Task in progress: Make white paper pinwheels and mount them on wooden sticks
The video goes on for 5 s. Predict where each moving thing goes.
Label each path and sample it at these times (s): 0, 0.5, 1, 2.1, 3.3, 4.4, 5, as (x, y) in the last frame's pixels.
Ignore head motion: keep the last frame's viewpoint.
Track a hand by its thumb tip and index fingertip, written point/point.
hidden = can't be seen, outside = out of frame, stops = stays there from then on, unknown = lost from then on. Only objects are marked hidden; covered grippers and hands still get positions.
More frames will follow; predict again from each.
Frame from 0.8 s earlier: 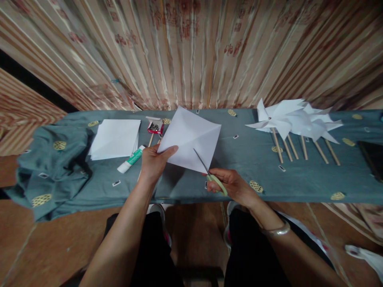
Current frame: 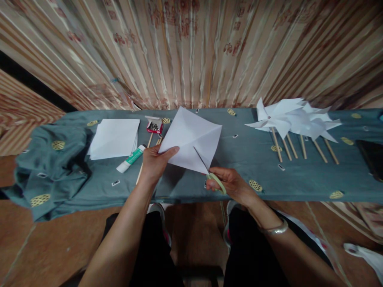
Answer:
white creased paper square: (191, 140) (191, 142) (179, 134) (215, 141) (173, 129) (181, 133) (180, 132)
scissors with light green handles: (209, 173) (209, 173) (216, 180) (244, 144) (209, 178) (206, 172) (205, 174)
left hand: (180, 149)/(176, 147) (181, 148)/(177, 147) (169, 145)/(165, 146) (192, 151)/(192, 139) (155, 132)/(159, 128) (164, 135)/(167, 131) (164, 135)/(165, 131)
right hand: (205, 182)/(206, 183) (205, 182)/(206, 183) (220, 196)/(213, 187) (230, 150)/(235, 142) (206, 189)/(204, 185) (203, 180)/(200, 180) (201, 184)/(199, 180)

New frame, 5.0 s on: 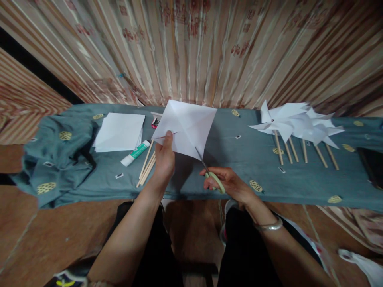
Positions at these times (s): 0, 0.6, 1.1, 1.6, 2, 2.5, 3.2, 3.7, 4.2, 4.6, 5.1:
white creased paper square: (186, 129) (184, 130) (189, 135) (192, 137) (194, 137) (192, 137) (195, 139) (195, 140) (195, 141) (175, 132) (183, 138)
scissors with light green handles: (208, 171) (207, 171) (208, 170) (208, 170) (208, 170) (208, 170) (209, 170) (210, 171) (210, 172) (217, 177) (211, 172)
left hand: (170, 131)/(171, 127) (168, 132)/(168, 125) (173, 135)/(172, 130) (175, 136)/(175, 132) (178, 137)/(179, 136) (176, 137)/(175, 133) (179, 139)/(181, 138) (180, 140)/(183, 140) (180, 141)/(182, 141) (159, 132)/(163, 133) (171, 137)/(171, 137)
right hand: (204, 180)/(201, 177) (202, 181)/(200, 177) (203, 180)/(201, 176) (203, 179)/(200, 175) (203, 179)/(200, 175) (201, 180)/(199, 175) (201, 180)/(200, 177) (202, 179)/(202, 178) (201, 178)/(203, 180) (214, 193)/(210, 186) (210, 183)/(204, 181)

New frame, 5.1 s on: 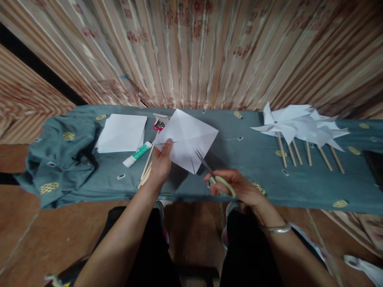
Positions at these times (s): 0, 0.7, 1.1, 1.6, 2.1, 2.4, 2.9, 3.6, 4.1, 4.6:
white creased paper square: (186, 140) (190, 142) (190, 143) (189, 142) (189, 142) (188, 141) (198, 155) (220, 142) (204, 143) (176, 128)
scissors with light green handles: (213, 175) (205, 173) (204, 173) (203, 173) (203, 174) (202, 174) (254, 146) (253, 145) (234, 151) (212, 178)
left hand: (173, 138)/(173, 138) (176, 141)/(177, 137) (176, 141)/(176, 136) (175, 142)/(174, 136) (175, 142)/(175, 138) (174, 141)/(174, 137) (182, 147)/(182, 145) (190, 146)/(205, 146) (197, 148)/(195, 144) (167, 137)/(171, 132)
right hand: (213, 185)/(206, 183) (201, 182)/(201, 183) (199, 183)/(203, 184) (198, 181)/(198, 182) (198, 181)/(196, 181) (198, 182)/(197, 183) (242, 153)/(242, 147) (235, 148)/(241, 147) (220, 155)/(223, 154) (211, 188)/(204, 185)

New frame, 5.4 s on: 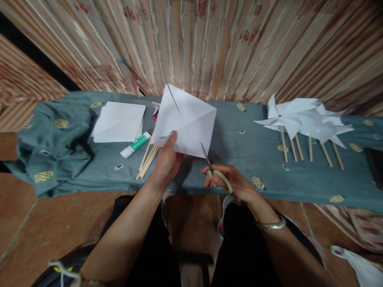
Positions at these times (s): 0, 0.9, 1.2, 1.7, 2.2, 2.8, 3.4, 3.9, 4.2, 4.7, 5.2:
white creased paper square: (184, 123) (183, 124) (183, 124) (182, 123) (188, 127) (193, 130) stops
left hand: (176, 131)/(179, 129) (174, 131)/(176, 126) (174, 131)/(175, 125) (173, 131)/(175, 125) (179, 133)/(179, 129) (183, 137)/(184, 132) (185, 137)/(184, 133) (185, 138)/(186, 133) stops
right hand: (209, 179)/(202, 176) (205, 183)/(202, 178) (205, 183)/(202, 177) (204, 182)/(202, 177) (205, 182)/(203, 176) (204, 180)/(201, 176) (203, 180)/(202, 175) stops

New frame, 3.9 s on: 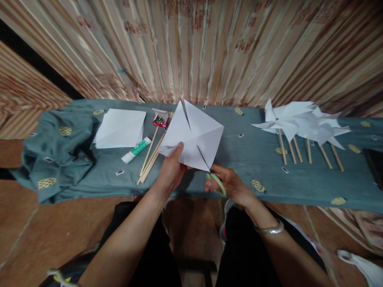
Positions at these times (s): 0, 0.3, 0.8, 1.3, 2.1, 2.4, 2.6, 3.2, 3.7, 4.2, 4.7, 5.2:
white creased paper square: (192, 137) (191, 137) (192, 138) (192, 138) (192, 138) (173, 129) (182, 138) (214, 144) (203, 147) (179, 128) (186, 132) (188, 133)
scissors with light green handles: (211, 172) (210, 172) (209, 173) (209, 173) (209, 175) (219, 183) (249, 152) (249, 145) (235, 148) (216, 176) stops
left hand: (184, 143)/(186, 138) (183, 143)/(186, 140) (184, 144)/(185, 139) (184, 144)/(187, 141) (184, 144)/(182, 138) (163, 135)/(164, 128) (174, 141)/(171, 131) (185, 139)/(202, 139) (196, 146)/(195, 138) (167, 131)/(167, 121) (176, 135)/(175, 125) (177, 135)/(176, 124)
right hand: (202, 185)/(200, 174) (200, 185)/(202, 176) (200, 183)/(198, 175) (200, 183)/(199, 176) (200, 185)/(198, 175) (220, 198)/(212, 191) (240, 162)/(236, 155) (231, 151)/(235, 146) (220, 153)/(225, 149) (213, 189)/(208, 189) (211, 185)/(207, 189) (212, 184)/(208, 189)

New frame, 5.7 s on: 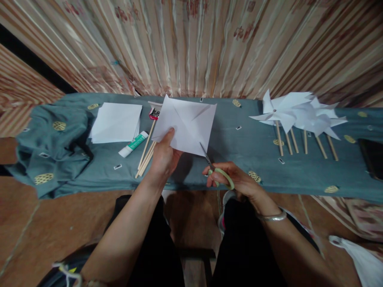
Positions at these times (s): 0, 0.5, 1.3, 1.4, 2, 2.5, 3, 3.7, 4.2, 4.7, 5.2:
white creased paper square: (185, 125) (183, 125) (181, 125) (181, 126) (187, 129) (189, 128) (192, 130) (194, 132) (195, 134) stops
left hand: (174, 129)/(172, 117) (173, 128)/(171, 117) (171, 130)/(170, 120) (171, 130)/(170, 120) (177, 133)/(176, 121) (178, 134)/(177, 122) (181, 135)/(180, 124) (183, 137)/(185, 129) (184, 139)/(186, 130) stops

